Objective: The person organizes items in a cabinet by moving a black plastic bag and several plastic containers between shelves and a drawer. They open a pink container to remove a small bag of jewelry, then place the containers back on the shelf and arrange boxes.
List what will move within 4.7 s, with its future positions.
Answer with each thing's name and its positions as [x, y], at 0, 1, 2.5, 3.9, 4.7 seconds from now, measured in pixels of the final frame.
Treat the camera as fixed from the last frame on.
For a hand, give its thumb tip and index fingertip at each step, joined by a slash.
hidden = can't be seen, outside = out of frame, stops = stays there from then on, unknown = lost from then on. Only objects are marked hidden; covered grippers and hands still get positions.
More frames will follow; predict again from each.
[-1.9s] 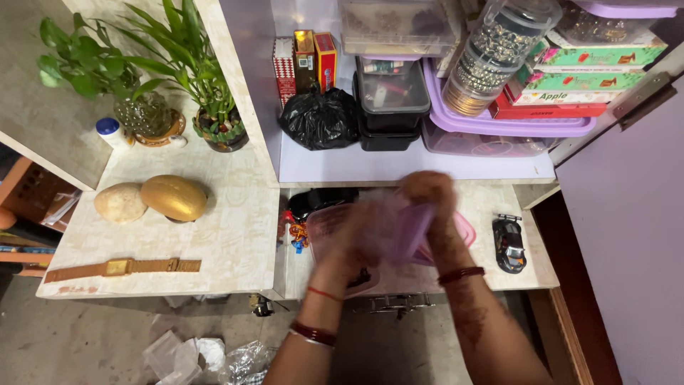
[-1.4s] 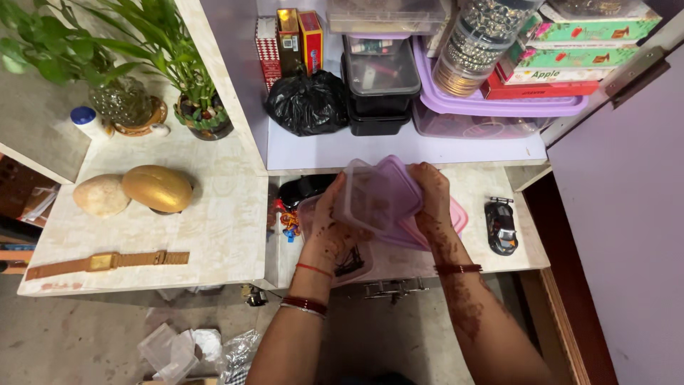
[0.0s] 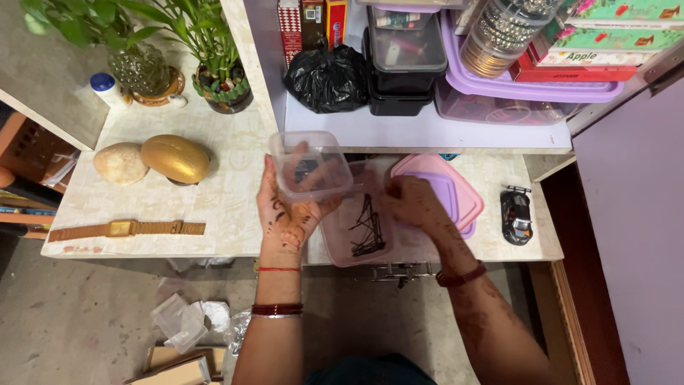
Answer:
small clear plastic container: [311, 167] [351, 175] [295, 174] [370, 188] [384, 183]
small purple lid: [438, 197] [438, 197] [438, 197] [372, 182] [383, 175]
translucent pink container: [357, 222] [358, 118] [347, 220] [351, 212] [351, 212]
bunch of black hairpins: [367, 228] [354, 147] [291, 184] hidden hidden
left hand: [262, 159]/[304, 144] [305, 161]/[347, 156] [234, 176]/[292, 156] [330, 167]/[342, 158] [348, 152]/[348, 138]
right hand: [380, 194]/[389, 194] [390, 159]/[403, 154] [365, 213]/[373, 217] [386, 171]/[387, 164] [418, 146]/[401, 146]

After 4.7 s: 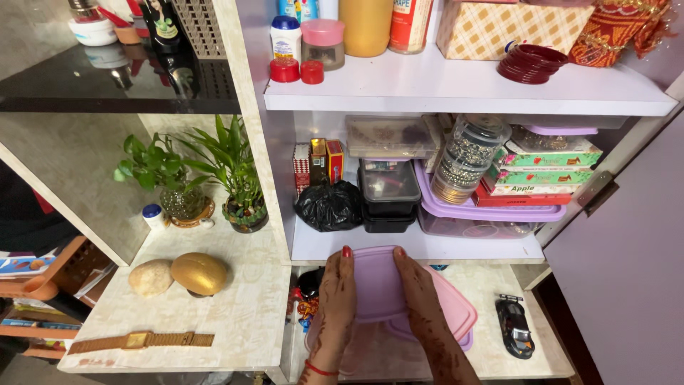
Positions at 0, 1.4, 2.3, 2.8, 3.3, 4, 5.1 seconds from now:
small clear plastic container: [375, 289] [403, 216] [389, 144] [388, 150] [382, 145] stops
small purple lid: [375, 282] [403, 211] [389, 132] [388, 140] [384, 136] stops
flat translucent box: [389, 137] [389, 137] [391, 117] [398, 125] [395, 124] [390, 119] [390, 119]
black plastic bag: [328, 205] [328, 205] [328, 205] [328, 205] [328, 205] [319, 201] [321, 287]
left hand: [344, 262]/[345, 250] [346, 155]/[338, 167] [340, 102]/[338, 100] [354, 114]/[352, 134] [349, 112]/[357, 133] [313, 222]/[304, 203] [319, 265]/[316, 256]
right hand: [400, 257]/[388, 256] [423, 233]/[420, 223] [399, 146]/[410, 147] [390, 161]/[417, 159] [392, 157]/[400, 151] [328, 203]/[335, 174] [333, 263]/[332, 249]

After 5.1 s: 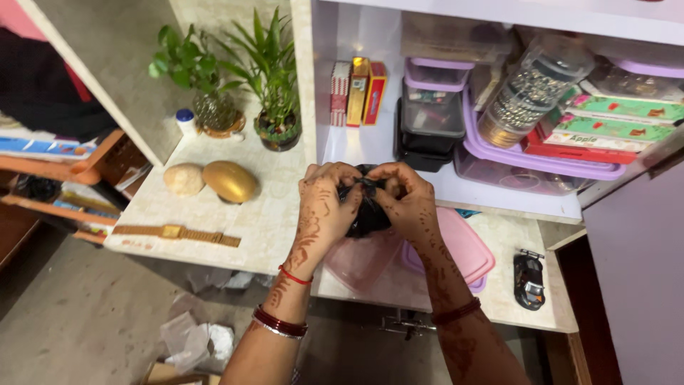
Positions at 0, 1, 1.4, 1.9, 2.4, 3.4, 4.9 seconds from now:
black plastic bag: [366, 205] [241, 232] [238, 237] [244, 233] [230, 223] [244, 214] [238, 230]
left hand: [359, 188]/[358, 179] [287, 191]/[286, 187] [285, 191]/[287, 188] [282, 186]/[279, 185] [278, 195]/[275, 191] [262, 181]/[258, 174] [279, 230]/[265, 219]
right hand: [372, 190]/[373, 176] [300, 202]/[303, 191] [304, 195]/[308, 190] [306, 190]/[306, 186] [320, 189]/[318, 161] [331, 173]/[332, 170] [300, 217]/[288, 213]

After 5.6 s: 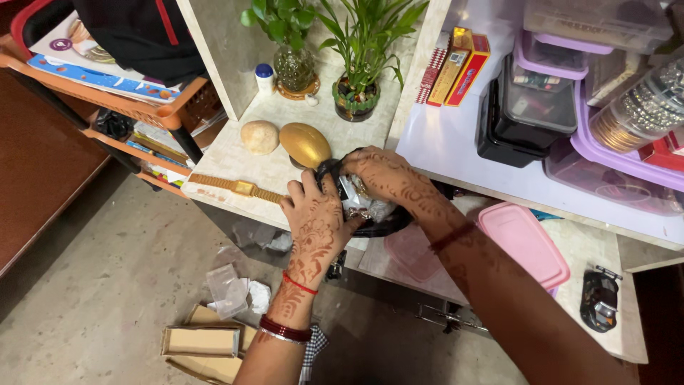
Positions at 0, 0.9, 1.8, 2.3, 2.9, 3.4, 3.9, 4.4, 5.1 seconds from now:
black plastic bag: [366, 197] [378, 203] [377, 205] [376, 201] [371, 205] [372, 205] [369, 205] [370, 203] [378, 202]
set of gold bangles: [358, 188] [375, 167] [378, 174] [414, 152] [378, 177] [381, 172] [380, 170] [389, 169] [462, 198]
crumpled paper wrapper: [354, 197] [370, 177] [363, 184] [389, 159] [362, 184] [359, 186] [358, 190] [358, 183] [363, 174]
left hand: [364, 222]/[325, 176] [360, 208]/[331, 161] [340, 204]/[353, 167] [346, 189]/[344, 165] [340, 178]/[336, 170] [347, 176]/[341, 171] [331, 171]/[329, 173] stops
right hand: [365, 184]/[344, 173] [384, 159]/[381, 140] [385, 176]/[376, 153] [417, 159]/[416, 134] [379, 178]/[385, 160] [381, 182]/[384, 161] [380, 183]/[383, 161] [388, 178]/[392, 160] [464, 208]/[471, 194]

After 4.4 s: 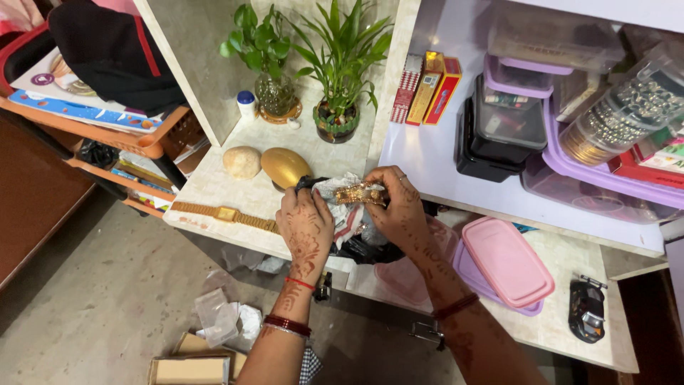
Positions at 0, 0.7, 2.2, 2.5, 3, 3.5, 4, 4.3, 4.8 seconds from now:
set of gold bangles: [360, 195] [440, 216] [432, 244] stops
crumpled paper wrapper: [342, 203] [347, 195] [353, 208] [408, 173] [436, 161] stops
left hand: [317, 193]/[313, 196] [319, 191]/[315, 192] [330, 193]/[321, 188] [332, 196]/[321, 192] [328, 219]/[317, 190] [325, 238]/[316, 195] [318, 241]/[311, 198] [319, 244]/[311, 200] [316, 233]/[313, 190]
right hand: [371, 198]/[374, 181] [448, 224]/[455, 209] [353, 221]/[350, 182] [419, 186]/[422, 165] [393, 196]/[389, 179] [351, 216]/[333, 198] [383, 220]/[378, 209] [392, 227]/[397, 210] [416, 179]/[410, 166]

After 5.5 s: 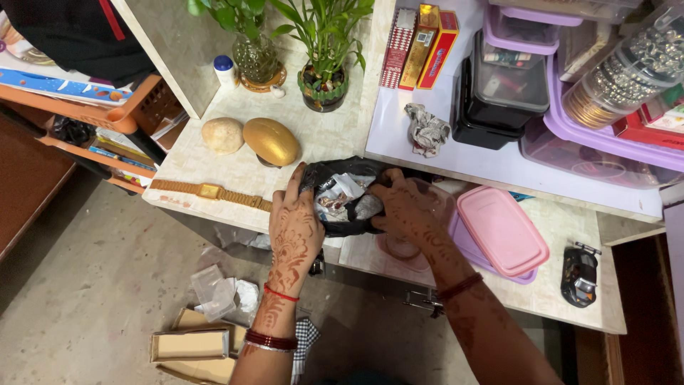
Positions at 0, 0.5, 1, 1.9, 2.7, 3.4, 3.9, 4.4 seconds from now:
black plastic bag: [346, 197] [321, 178] [293, 178] [307, 182] [282, 196] stops
set of gold bangles: hidden [344, 177] [314, 153] [395, 131] [365, 146] [140, 261] [138, 299] [150, 312]
crumpled white paper wrapper: [366, 205] [364, 175] [327, 155] [419, 136] [393, 165] [172, 271] [214, 270] [216, 262]
left hand: [308, 217]/[314, 195] [270, 194]/[271, 157] [250, 193]/[243, 166] [284, 193]/[261, 179] [353, 172]/[343, 134] [128, 277]/[115, 255] [118, 303]/[119, 286] [140, 304]/[137, 295]
right hand: [375, 226]/[371, 194] [372, 190]/[381, 162] [332, 161]/[342, 154] [413, 147]/[408, 137] [395, 166]/[381, 142] [186, 254]/[183, 248] [234, 249]/[240, 245] [225, 261]/[234, 241]

